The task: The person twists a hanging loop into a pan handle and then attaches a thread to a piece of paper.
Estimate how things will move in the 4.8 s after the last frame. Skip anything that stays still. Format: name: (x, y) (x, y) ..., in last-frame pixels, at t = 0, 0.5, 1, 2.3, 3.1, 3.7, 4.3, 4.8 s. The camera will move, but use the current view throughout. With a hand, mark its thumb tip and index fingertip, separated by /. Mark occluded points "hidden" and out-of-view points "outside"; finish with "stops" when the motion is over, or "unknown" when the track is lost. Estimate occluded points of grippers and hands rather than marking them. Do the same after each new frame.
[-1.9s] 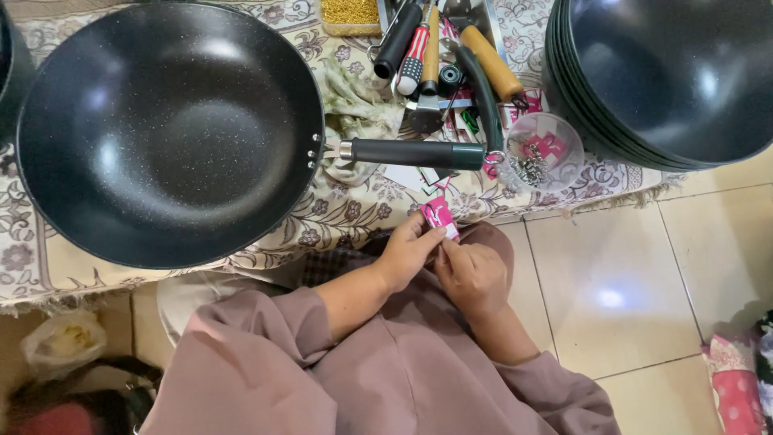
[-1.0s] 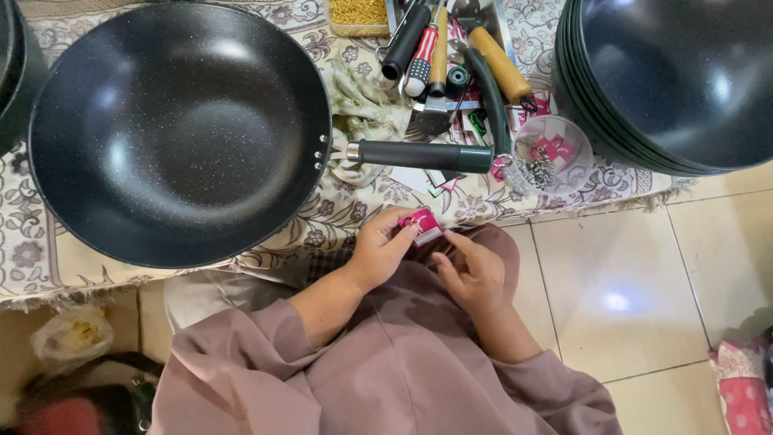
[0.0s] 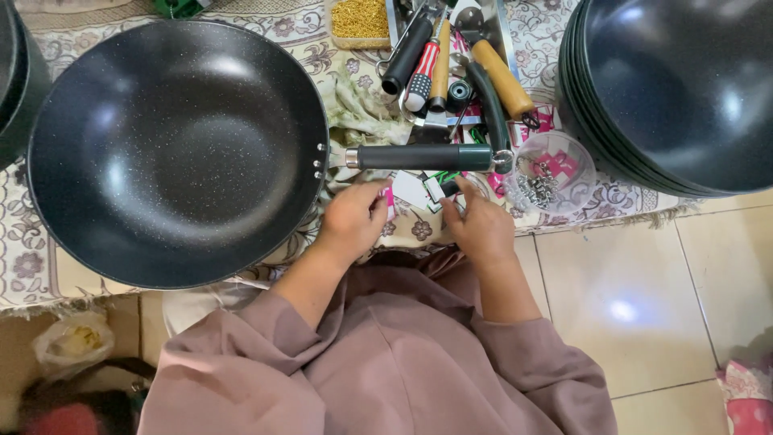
pink and white paper tag: (386, 199) (393, 180) stops
black and green paper tag with white back: (442, 186) (441, 184) (450, 186) (461, 190) (471, 210) (418, 238) (420, 246) (419, 253)
left hand: (388, 197)/(390, 186) (374, 192)/(371, 185) (383, 183)/(374, 174) (388, 180)/(379, 183) (395, 209)/(397, 201) (426, 229)/(421, 222) (437, 242)/(437, 227) (442, 255)/(444, 229)
right hand: (443, 204)/(459, 181) (432, 204)/(460, 181) (438, 209)/(464, 186) (461, 202)/(467, 191) (479, 218)/(480, 213) (443, 262)/(443, 247) (469, 246)/(459, 227) (462, 243)/(453, 216)

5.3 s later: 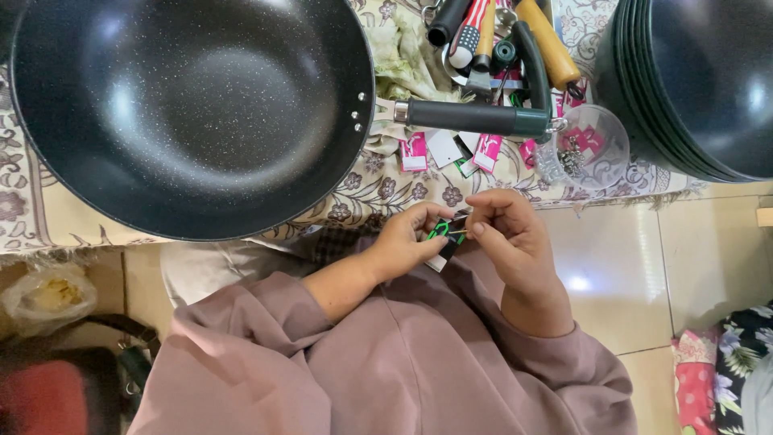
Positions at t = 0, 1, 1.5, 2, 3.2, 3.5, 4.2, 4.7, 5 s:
black and green paper tag with white back: (443, 242) (442, 241) (441, 241) (439, 240) (445, 249) (446, 245) (462, 228) (482, 243) hidden
thin gold bead chain thread: (458, 232) (458, 228) (458, 227) (458, 229) (463, 233) (463, 232) (487, 230) (504, 248) (513, 260)
left hand: (444, 238)/(449, 213) (441, 236)/(446, 210) (442, 237)/(447, 211) (438, 236)/(444, 210) (453, 239)/(465, 216) (449, 240)/(470, 213) (472, 234)/(492, 212) (498, 253)/(518, 237) (505, 262)/(513, 254)
right hand: (474, 223)/(470, 195) (473, 219)/(468, 192) (472, 218)/(466, 193) (474, 221)/(469, 197) (476, 223)/(471, 205) (482, 231)/(480, 216) (502, 236)/(502, 234) (518, 251)/(514, 253) (525, 260)/(523, 260)

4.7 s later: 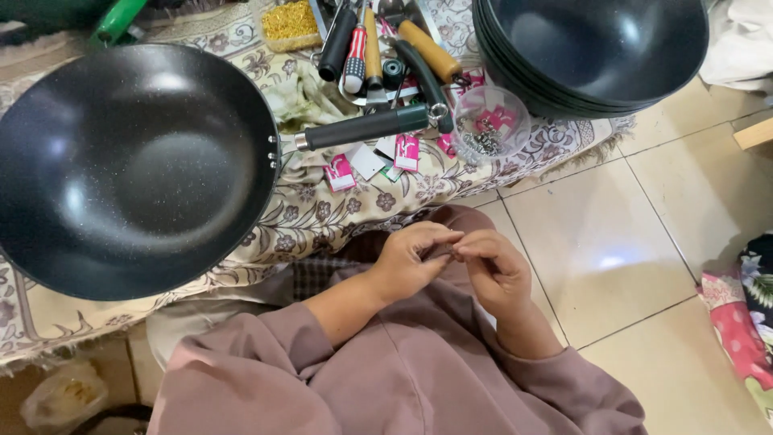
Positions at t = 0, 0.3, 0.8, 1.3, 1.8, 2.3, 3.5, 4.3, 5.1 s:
black speckled wok with dark green handle: (135, 169) (135, 169) (135, 169) (135, 169) (135, 169) (135, 169) (135, 169) (135, 169) (157, 209)
black and green paper tag with white back: (435, 251) hidden hidden hidden hidden (399, 243) (443, 252) hidden (447, 241)
thin gold bead chain thread: (453, 250) (469, 259) (454, 245) (452, 248) (447, 253) (435, 244) (459, 239) hidden hidden
left hand: (454, 256)/(462, 237) (465, 262)/(469, 253) (448, 246)/(450, 239) (445, 248)/(448, 244) (444, 252)/(446, 248) (427, 233)/(432, 228) (442, 224)/(452, 213) (456, 225)/(468, 220) (431, 171)/(437, 152)
right hand: (464, 249)/(460, 252) (477, 255)/(473, 256) (466, 256)/(460, 234) (454, 251)/(454, 245) (442, 257)/(448, 249) (450, 244)/(454, 240) (479, 250)/(490, 245) (451, 227)/(452, 222) (462, 229)/(460, 224)

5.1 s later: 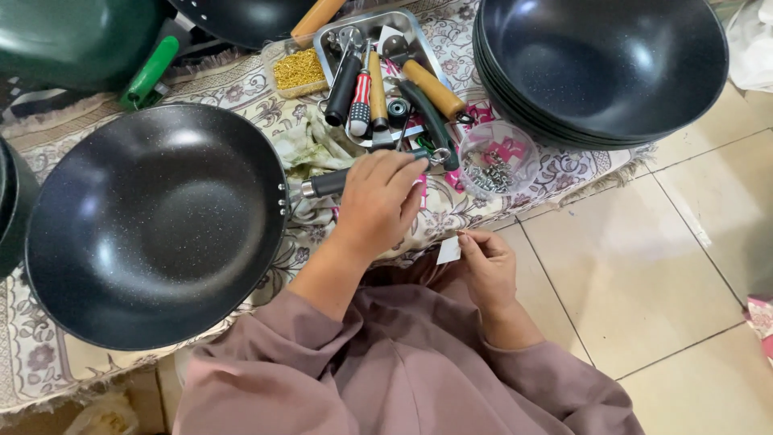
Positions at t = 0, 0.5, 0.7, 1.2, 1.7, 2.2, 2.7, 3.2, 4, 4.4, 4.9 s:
black speckled wok with dark green handle: (159, 226) (164, 215) (164, 209) (154, 202) (154, 206) (160, 208) (155, 217) (150, 214) stops
black and green paper tag with white back: (449, 250) (463, 245) (462, 248) (460, 257) (461, 268) (462, 275) (461, 277) (462, 270) hidden hidden hidden
thin gold bead chain thread: hidden hidden hidden (468, 256) (466, 263) (463, 264) (465, 266) (465, 254) (444, 258) (442, 261) (453, 263)
left hand: (423, 181)/(427, 163) (411, 201)/(425, 187) (410, 229)/(423, 215) (414, 269)/(425, 256) (402, 285)/(407, 280) (424, 287)/(424, 273) (435, 271)/(434, 246) (449, 262)/(447, 253) (443, 259)/(446, 260) (441, 259)/(441, 258) (440, 251)/(438, 249)
right hand: (464, 238)/(462, 233) (480, 233)/(477, 227) (477, 236)/(475, 229) (469, 256)/(468, 249) (468, 264)/(469, 257) (466, 266)/(468, 260) (468, 269)/(468, 263) (469, 256)/(470, 250) (445, 260)/(447, 251) (439, 264)/(440, 256) (467, 256)/(466, 246)

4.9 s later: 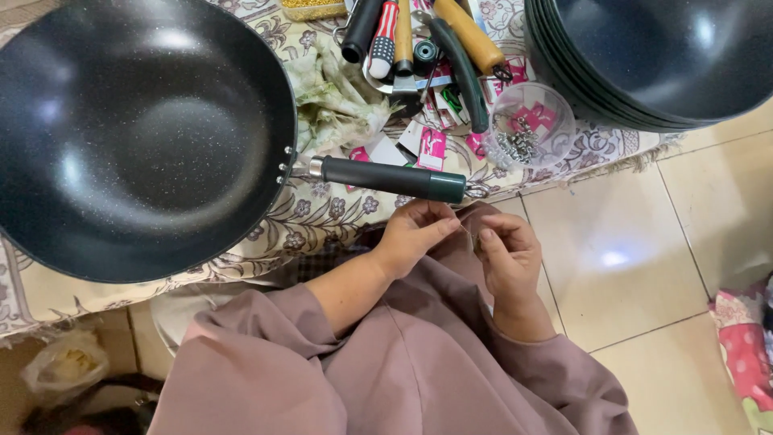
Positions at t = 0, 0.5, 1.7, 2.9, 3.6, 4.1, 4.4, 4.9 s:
black speckled wok with dark green handle: (143, 137) (143, 137) (143, 137) (115, 127) (119, 105) stops
black and green paper tag with white back: hidden hidden hidden (488, 209) (468, 218) (452, 225) (443, 229) (455, 216)
thin gold bead chain thread: (470, 236) (463, 229) (482, 205) (500, 192) (468, 212) (456, 213) (457, 216) (464, 209)
left hand: (458, 221)/(454, 219) (461, 228)/(458, 224) (467, 199)/(467, 204) (453, 214)/(450, 211) (467, 221)/(466, 214) (460, 218)/(457, 218) (451, 211)/(446, 211) (451, 204)/(450, 202)
right hand: (486, 230)/(486, 218) (458, 231)/(461, 221) (481, 209)/(489, 205) (506, 193)/(505, 192) (466, 220)/(466, 213) (456, 225)/(457, 216) (474, 220)/(466, 213) (485, 216)/(479, 207)

